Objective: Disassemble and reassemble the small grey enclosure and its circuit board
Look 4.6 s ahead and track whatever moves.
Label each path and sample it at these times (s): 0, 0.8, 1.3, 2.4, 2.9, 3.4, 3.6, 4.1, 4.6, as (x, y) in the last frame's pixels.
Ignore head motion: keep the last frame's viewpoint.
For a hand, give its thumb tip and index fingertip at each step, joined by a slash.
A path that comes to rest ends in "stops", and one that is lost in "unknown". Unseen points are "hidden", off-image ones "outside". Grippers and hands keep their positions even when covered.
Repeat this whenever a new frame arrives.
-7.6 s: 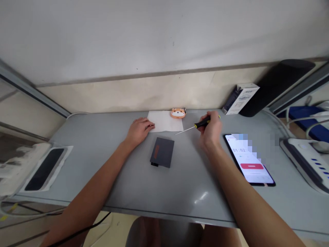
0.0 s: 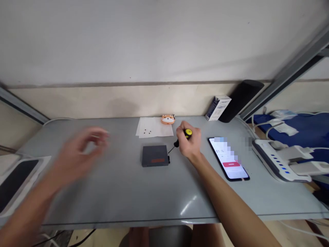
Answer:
black and yellow screwdriver: (180, 141) (188, 139) (172, 147) (172, 143) (171, 143) (163, 138) (167, 139) (167, 139) (168, 135)
grey enclosure cover with red lettering: (155, 155) (161, 155) (166, 155) (174, 157) stops
green circuit board: hidden hidden (153, 155) (157, 156) (158, 157) stops
left hand: (111, 146)/(110, 136) (154, 167)/(156, 145) (154, 169)/(154, 143) (147, 171)/(150, 148) (157, 163)/(157, 152) (156, 162)/(158, 158) stops
right hand: (179, 129)/(186, 137) (186, 128)/(192, 138) (167, 137)/(176, 147) (169, 133)/(176, 142) (166, 134)/(173, 142) (167, 126)/(165, 124) (174, 120)/(171, 127) (176, 119)/(173, 129) (180, 113)/(172, 125)

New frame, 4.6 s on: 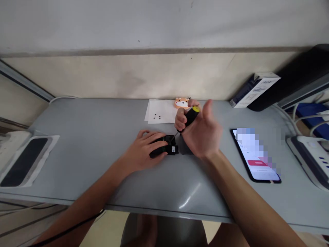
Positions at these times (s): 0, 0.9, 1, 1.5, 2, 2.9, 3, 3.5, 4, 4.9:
right hand: (207, 92)/(192, 110) (206, 90)/(190, 110) (211, 90)/(191, 109) (207, 92)/(194, 113) (206, 93)/(193, 111) (203, 93)/(191, 112) (206, 93)/(191, 112) (205, 93)/(189, 110) (196, 99)/(185, 109) (198, 101)/(194, 114)

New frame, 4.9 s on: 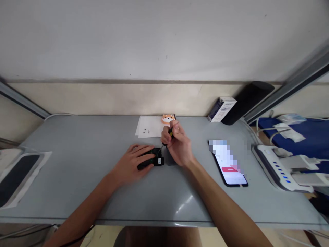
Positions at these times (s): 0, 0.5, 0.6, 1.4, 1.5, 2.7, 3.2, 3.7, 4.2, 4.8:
left hand: (151, 162)/(155, 158) (150, 162)/(155, 158) (150, 162)/(155, 158) (152, 164)/(156, 159) (152, 164)/(156, 158) (154, 164)/(157, 150) stops
right hand: (172, 124)/(173, 132) (176, 120)/(173, 129) (174, 121)/(172, 130) (171, 124)/(169, 131) (168, 125)/(166, 132) (175, 120)/(167, 135) (175, 123)/(165, 137) (176, 123)/(165, 137) (174, 123)/(164, 138) (175, 124)/(163, 139)

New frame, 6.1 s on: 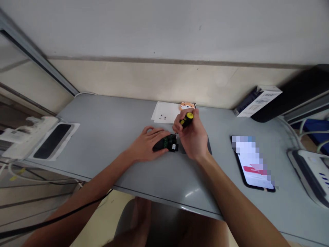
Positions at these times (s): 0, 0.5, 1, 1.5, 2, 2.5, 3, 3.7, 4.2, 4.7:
black and yellow screwdriver: (185, 124) (186, 124) (184, 124) (185, 124) (183, 124) (168, 133) (178, 126) (184, 123) (192, 120) (193, 121)
left hand: (167, 149)/(170, 135) (166, 148)/(170, 135) (167, 148)/(170, 135) (167, 148)/(170, 135) (167, 148)/(170, 134) (148, 133)/(157, 129) (159, 140)/(161, 139) (162, 138)/(162, 140) (167, 133)/(167, 135) (165, 135)/(167, 136)
right hand: (199, 101)/(185, 120) (197, 103)/(184, 120) (197, 103)/(184, 121) (200, 103)/(184, 121) (199, 101)/(183, 120) (182, 113)/(173, 126) (200, 104)/(190, 117) (209, 99)/(198, 115) (220, 97)/(209, 111) (222, 97)/(209, 111)

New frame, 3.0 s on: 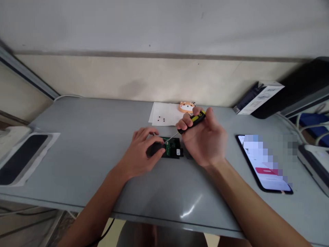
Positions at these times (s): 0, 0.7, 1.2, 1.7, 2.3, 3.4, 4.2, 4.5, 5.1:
black and yellow screwdriver: (185, 128) (192, 124) (201, 120) (202, 121) (222, 112) (210, 117) (220, 122) (208, 122) (213, 128)
grey enclosure base tray: (166, 148) (166, 146) (168, 146) (168, 147) (165, 146) (165, 146) (173, 150) (170, 146) (166, 145)
green circuit board: (172, 148) (172, 146) (173, 146) (174, 147) (172, 146) (172, 146) (179, 150) (176, 151) (184, 178)
tiny black screw: hidden hidden hidden hidden (187, 130) (185, 129) (181, 122) stops
left hand: (161, 145)/(162, 144) (164, 143)/(164, 145) (170, 137)/(169, 139) (167, 139)/(169, 140) (182, 115)/(181, 116) (185, 131)/(184, 132) (188, 161)/(189, 135) (179, 158)/(186, 140) (195, 198)/(191, 177)
right hand: (210, 100)/(199, 116) (221, 94)/(208, 113) (235, 90)/(222, 108) (236, 90)/(222, 107) (269, 86)/(240, 103) (241, 95)/(229, 107) (240, 109)/(233, 118) (226, 113)/(217, 126) (201, 122)/(201, 129)

